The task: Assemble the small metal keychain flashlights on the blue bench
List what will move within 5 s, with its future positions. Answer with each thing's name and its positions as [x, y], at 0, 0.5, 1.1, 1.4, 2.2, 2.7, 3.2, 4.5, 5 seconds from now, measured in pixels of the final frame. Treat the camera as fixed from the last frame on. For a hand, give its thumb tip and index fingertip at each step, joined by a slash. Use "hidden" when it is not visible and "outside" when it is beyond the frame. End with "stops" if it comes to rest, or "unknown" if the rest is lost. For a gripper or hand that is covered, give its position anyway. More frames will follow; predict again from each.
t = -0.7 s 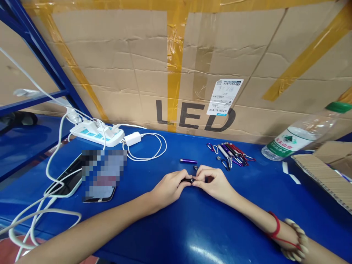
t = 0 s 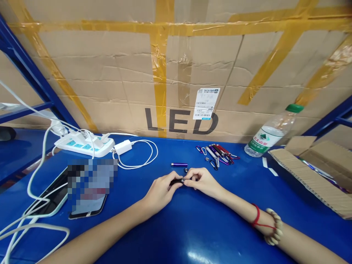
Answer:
left hand: [181, 183]/[182, 182] [182, 184]/[189, 178] [180, 184]/[186, 180] [181, 182]/[185, 180] [179, 180]/[184, 178] [179, 179]/[183, 177] [176, 185]/[184, 175] [177, 200]/[184, 191] [178, 200]/[183, 193]
right hand: [183, 182]/[185, 183] [183, 183]/[187, 186] [182, 183]/[189, 188] [183, 181]/[187, 187] [183, 180]/[186, 182] [182, 178]/[187, 182] [107, 189]/[88, 180] [63, 205]/[45, 176] [58, 213]/[31, 185]

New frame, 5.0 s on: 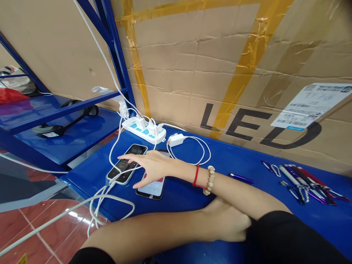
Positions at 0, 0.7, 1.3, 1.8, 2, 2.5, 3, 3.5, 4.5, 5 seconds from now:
black keychain flashlight: hidden hidden hidden [260, 209] [262, 210] [265, 209] [264, 209] [267, 215] [268, 222] [267, 221]
left hand: [249, 224]/[254, 217] [250, 220]/[262, 212] [250, 208]/[250, 204] [260, 211]/[264, 207] [261, 212]/[267, 209] [265, 213]/[268, 210] [260, 209]/[265, 210] [262, 215]/[271, 220] [268, 224]/[271, 219] [262, 220]/[270, 217]
right hand: [134, 187]/[119, 157] [132, 177]/[120, 157] [246, 200]/[236, 194] [272, 222]/[266, 215] [273, 224]/[271, 217] [279, 222]/[274, 214] [275, 212]/[272, 217] [282, 222]/[280, 227] [276, 226]/[290, 239] [268, 222]/[286, 237]

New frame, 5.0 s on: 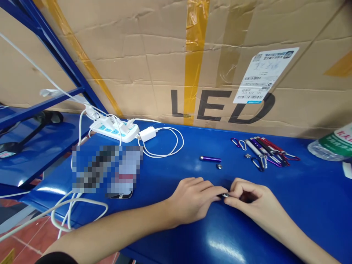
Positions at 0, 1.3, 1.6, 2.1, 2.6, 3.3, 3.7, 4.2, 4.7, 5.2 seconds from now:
black keychain flashlight: [223, 196] [219, 197] [220, 198] [221, 196] [219, 190] [224, 196] [221, 194] [218, 190] [221, 199] [222, 201]
left hand: [217, 196]/[226, 191] [217, 199]/[215, 198] [219, 199]/[215, 200] [216, 194]/[214, 198] [220, 193]/[221, 189] [219, 195]/[231, 188] [219, 195]/[225, 191] [216, 192]/[220, 188] [220, 202]/[222, 201] [221, 202]/[219, 203]
right hand: [222, 197]/[238, 206] [229, 199]/[228, 208] [223, 199]/[231, 210] [223, 196]/[234, 206] [229, 195]/[229, 197] [226, 196]/[236, 206] [224, 193]/[233, 204] [228, 194]/[223, 189] [228, 199]/[227, 207] [224, 204]/[234, 212]

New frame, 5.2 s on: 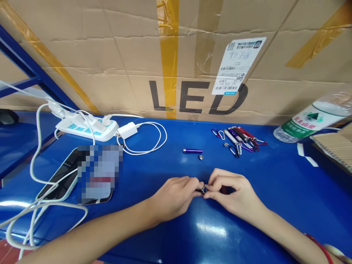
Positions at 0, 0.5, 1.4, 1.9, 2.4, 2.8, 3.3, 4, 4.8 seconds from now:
left hand: [200, 191]/[198, 193] [198, 190]/[199, 189] [199, 187]/[205, 182] [200, 188]/[205, 187] [199, 187]/[204, 184] [198, 185]/[204, 187] [201, 194]/[204, 192] [197, 185]/[203, 183] [197, 184]/[205, 180]
right hand: [202, 193]/[212, 199] [202, 188]/[217, 197] [201, 186]/[213, 192] [201, 188]/[208, 189] [211, 187]/[205, 188] [213, 186]/[211, 195] [209, 191]/[209, 199] [202, 188]/[215, 195] [206, 190]/[211, 191]

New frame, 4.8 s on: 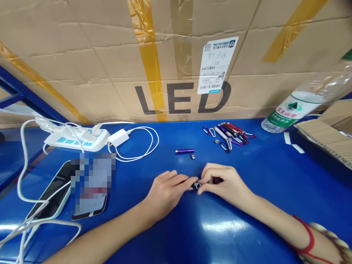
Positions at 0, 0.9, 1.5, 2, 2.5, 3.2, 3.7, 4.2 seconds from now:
black keychain flashlight: [195, 186] [188, 189] [193, 187] [191, 187] [191, 186] [194, 189] [195, 188] [194, 185]
left hand: [188, 185]/[196, 180] [186, 189]/[205, 188] [190, 188]/[196, 183] [190, 190]/[197, 183] [190, 185]/[195, 182] [193, 190]/[196, 193] [191, 190]/[200, 186] [191, 187]/[199, 182]
right hand: [196, 190]/[202, 189] [196, 197]/[203, 182] [199, 191]/[199, 187] [201, 189]/[195, 185] [203, 187]/[198, 189] [199, 189]/[199, 195] [198, 189]/[202, 193] [197, 189]/[202, 189]

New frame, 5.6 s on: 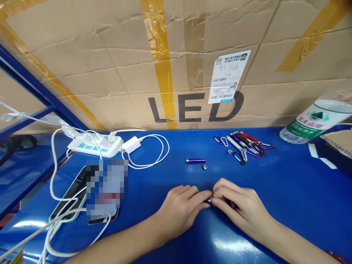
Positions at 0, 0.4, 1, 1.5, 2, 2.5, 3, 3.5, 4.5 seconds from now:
black keychain flashlight: [208, 201] [208, 201] [203, 196] [203, 195] [202, 193] [202, 192] [203, 196] [205, 204] [205, 200]
left hand: [208, 204]/[211, 195] [208, 204]/[210, 196] [202, 199]/[206, 194] [202, 198]/[207, 195] [202, 195]/[205, 191] [202, 195]/[205, 190] [202, 201]/[208, 198] [205, 207]/[210, 205] [205, 203]/[209, 198]
right hand: [214, 197]/[217, 206] [213, 197]/[219, 207] [212, 202]/[207, 192] [214, 201]/[208, 193] [214, 199]/[207, 191] [211, 198]/[206, 191] [210, 200]/[213, 204] [208, 207]/[220, 215] [208, 204]/[221, 207]

